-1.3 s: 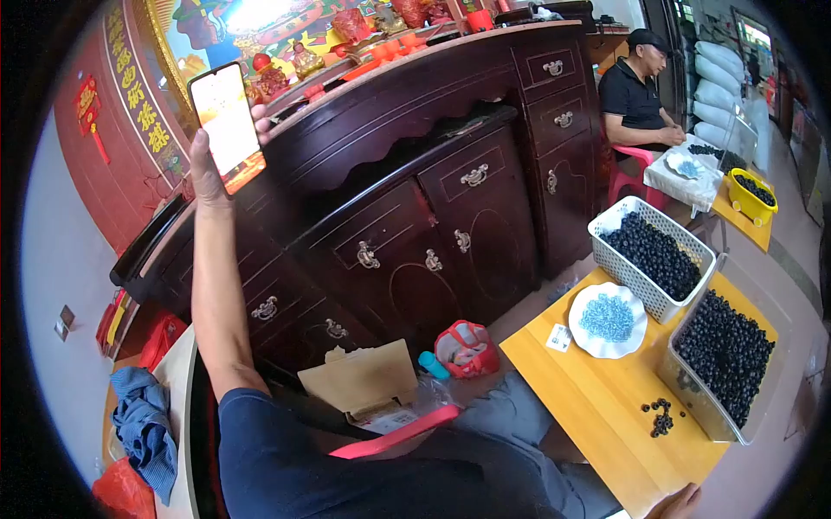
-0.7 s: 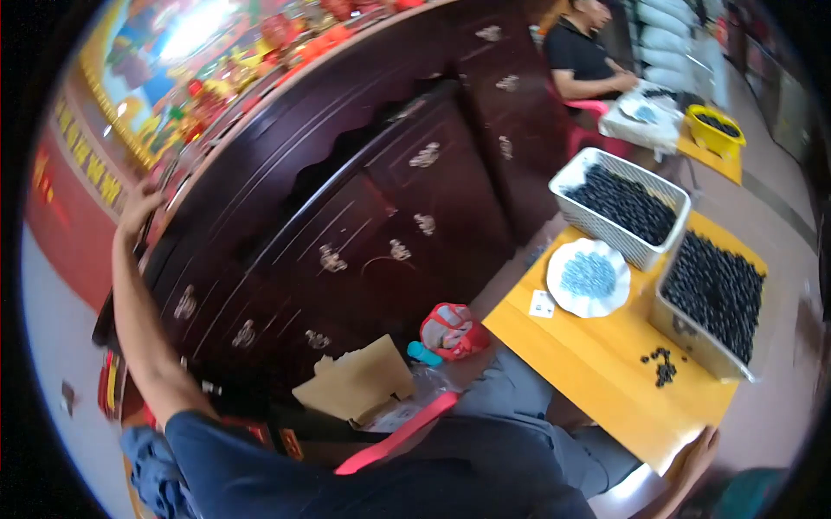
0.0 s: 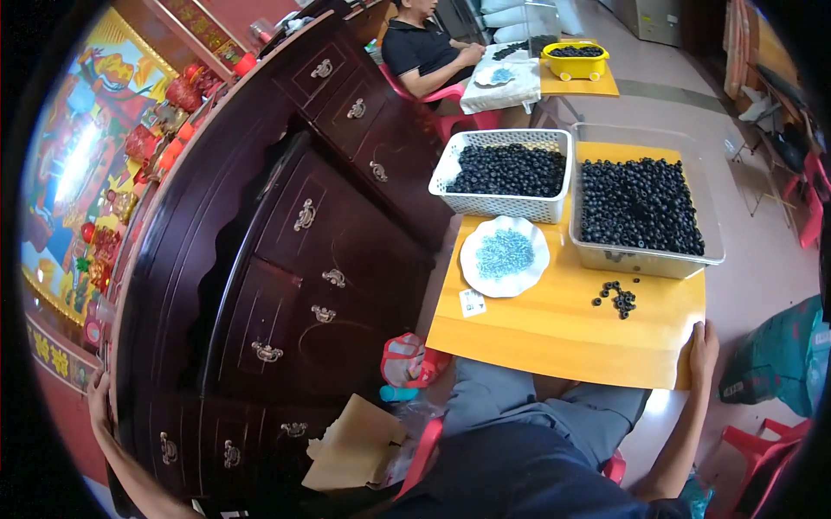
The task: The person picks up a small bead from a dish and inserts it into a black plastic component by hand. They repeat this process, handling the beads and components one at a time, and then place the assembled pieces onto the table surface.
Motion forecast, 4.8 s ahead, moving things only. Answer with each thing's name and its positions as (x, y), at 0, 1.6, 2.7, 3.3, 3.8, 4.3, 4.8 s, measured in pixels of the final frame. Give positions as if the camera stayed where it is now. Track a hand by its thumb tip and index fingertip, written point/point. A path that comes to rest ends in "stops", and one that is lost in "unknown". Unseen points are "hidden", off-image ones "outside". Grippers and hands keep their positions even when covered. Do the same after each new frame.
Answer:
right hand: (703, 324)/(701, 324) (792, 390)/(795, 310) unknown

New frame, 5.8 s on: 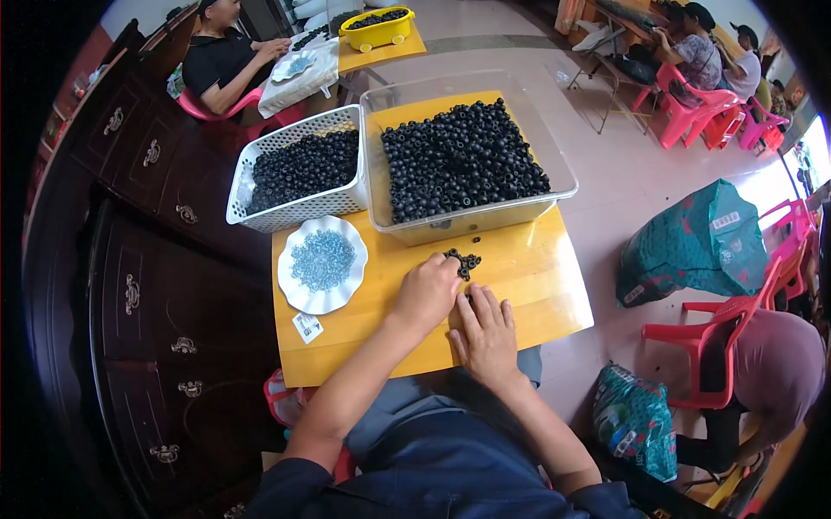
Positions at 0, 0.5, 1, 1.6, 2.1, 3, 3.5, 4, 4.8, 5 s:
black plastic ring: (467, 297) (467, 300) (458, 295) (458, 295) (458, 295) (458, 295) (458, 295) (458, 304) (477, 310) (496, 320)
small black plastic plug: (476, 239) (476, 239) (476, 239) (476, 239) hidden hidden (429, 332) (430, 337) (422, 321) hidden
left hand: (457, 281)/(452, 274) (428, 298)/(427, 284) (442, 308)/(438, 299) (433, 311)/(430, 302) (431, 312)/(429, 304) (449, 345)/(450, 335) (429, 336)/(428, 330) (427, 339)/(427, 336) (429, 329)/(424, 318) (440, 317)/(436, 303)
right hand: (455, 334)/(464, 294) (462, 343)/(473, 306) (458, 333)/(468, 298) (504, 267)/(502, 256) (480, 245)/(481, 239) (459, 328)/(451, 341) (469, 309)/(469, 299) (466, 309)/(468, 305) (478, 315)/(480, 308) (496, 325)/(495, 315)

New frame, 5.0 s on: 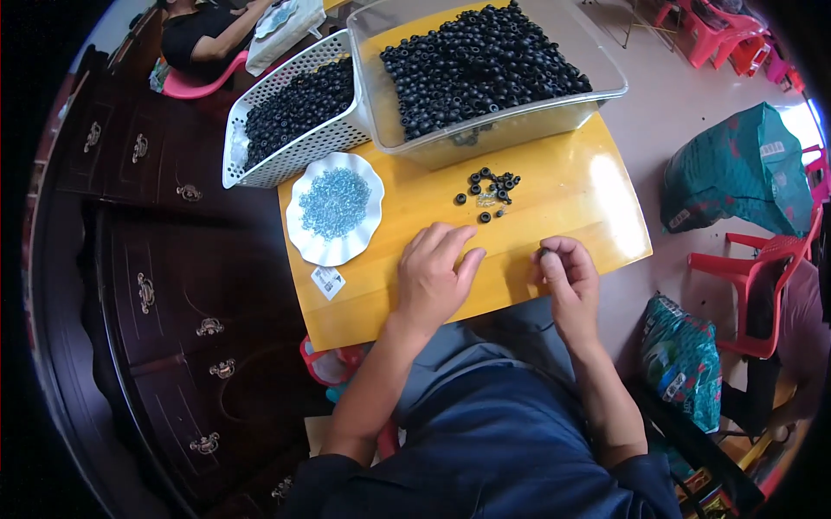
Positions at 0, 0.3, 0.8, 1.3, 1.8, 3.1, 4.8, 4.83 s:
black plastic ring: (544, 252) (533, 282) (540, 289) (554, 276) (530, 296) (528, 362) (532, 327) (532, 326)
pale blue bead: hidden hidden hidden (528, 276) (526, 300) hidden hidden hidden
left hand: (477, 252)/(471, 236) (499, 225)/(496, 210) (500, 215)/(500, 208) (519, 277)/(523, 272) (520, 300)/(520, 297) (501, 369)/(497, 359) (526, 346)/(521, 342) (526, 346)/(521, 342)
right hand: (544, 258)/(542, 245) (542, 284)/(529, 269) (549, 285)/(531, 284) (566, 279)/(549, 267) (543, 298)/(530, 286) (539, 366)/(525, 347) (541, 316)/(536, 304) (541, 317)/(535, 304)

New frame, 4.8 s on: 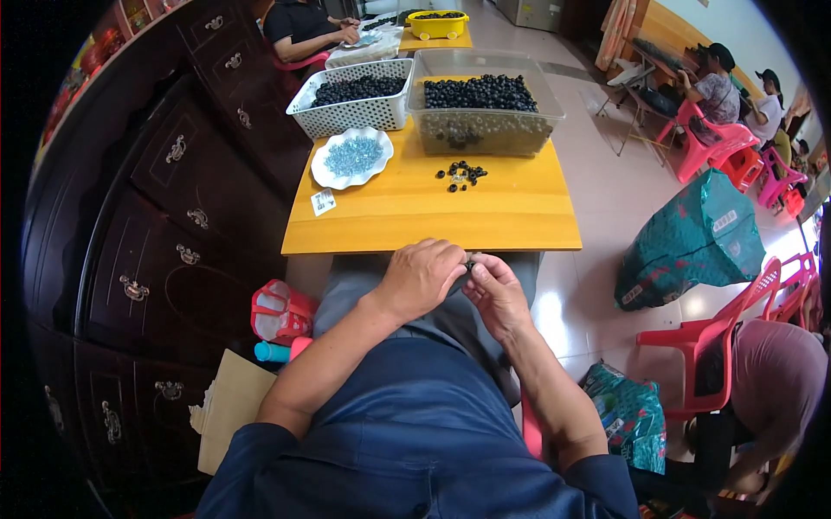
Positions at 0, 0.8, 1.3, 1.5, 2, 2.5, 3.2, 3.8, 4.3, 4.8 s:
black plastic ring: (469, 263) (480, 269) (446, 232) (431, 227) (420, 222) (412, 219) (407, 218) (401, 222) (395, 222) (382, 196)
left hand: (460, 269)/(457, 264) (472, 274)/(486, 259) (446, 234)/(450, 227) (431, 230)/(434, 223) (415, 220)/(425, 221) (405, 215)/(418, 218) (400, 220)/(399, 212) (395, 224)/(401, 209) (396, 223)/(401, 215) (380, 205)/(386, 194)
right hand: (478, 266)/(475, 259) (490, 265)/(486, 261) (453, 228)/(458, 230) (437, 221)/(445, 225) (429, 213)/(433, 219) (421, 212)/(425, 215) (414, 215)/(417, 218) (411, 213)/(417, 212) (405, 219)/(410, 217) (431, 214)/(432, 210)

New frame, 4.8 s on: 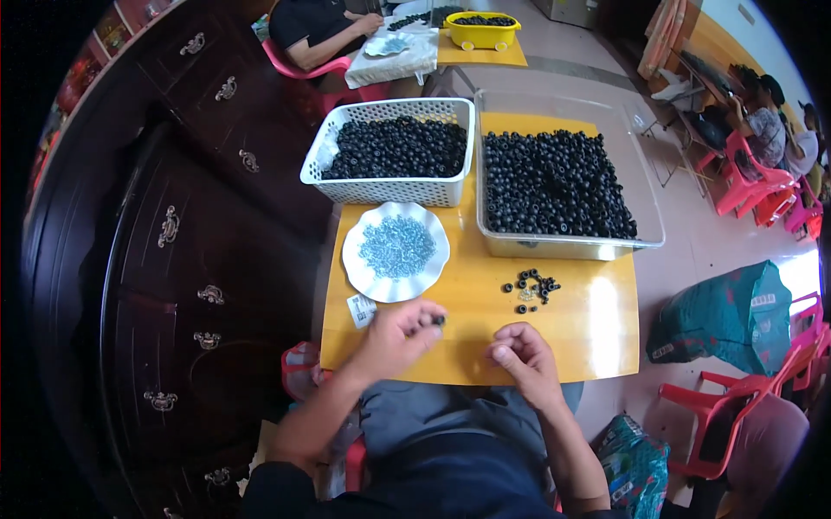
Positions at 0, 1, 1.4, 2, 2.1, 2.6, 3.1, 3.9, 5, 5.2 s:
black plastic ring: (506, 288) (506, 288) (506, 288) (506, 288) (506, 288) (505, 278) (520, 331) (511, 343) (552, 355) (568, 356)
small black plastic plug: (532, 309) (548, 316) (554, 319) (546, 299) (546, 300) (545, 307) (545, 313) stops
left hand: (436, 332)/(442, 316) (502, 310)/(507, 301) (516, 302)/(520, 297) (483, 322)/(479, 319) (480, 326)/(477, 324) (482, 329)/(480, 328) (495, 342)/(494, 338) (505, 350)/(505, 344) (536, 335)/(537, 316) (544, 326)/(548, 309)
right hand: (496, 350)/(497, 339) (541, 314)/(544, 309) (561, 324)/(559, 321) (545, 306)/(549, 293) (534, 298)/(537, 283) (514, 287)/(512, 277) (529, 334)/(522, 323) (518, 350)/(516, 336) (557, 363)/(556, 347) (575, 362)/(574, 346)

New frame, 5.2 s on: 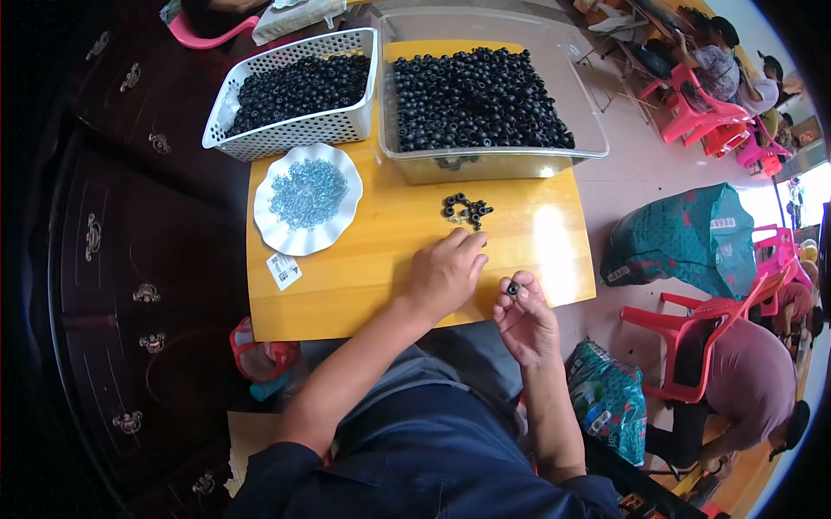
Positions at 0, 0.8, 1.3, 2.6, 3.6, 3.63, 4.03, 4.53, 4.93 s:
black plastic ring: (513, 288) (482, 282) (463, 283) (454, 292) (435, 331) (434, 332) (426, 315) (305, 145) hidden
small black plastic plug: (476, 248) (461, 272) (450, 289) hidden hidden hidden hidden hidden hidden
left hand: (482, 257)/(484, 238) (455, 278)/(462, 265) (452, 293)/(451, 285) (449, 303)/(441, 293) (443, 348)/(441, 326) (441, 350)/(440, 327) (434, 336)/(435, 312) (305, 159)/(308, 137) (380, 224)/(385, 217)
right hand: (522, 293)/(519, 276) (496, 283)/(486, 277) (478, 288)/(470, 275) (468, 294)/(457, 284) (447, 332)/(448, 307) (446, 334)/(447, 309) (443, 312)/(447, 297) (469, 276)/(472, 270) (468, 248)/(474, 235)

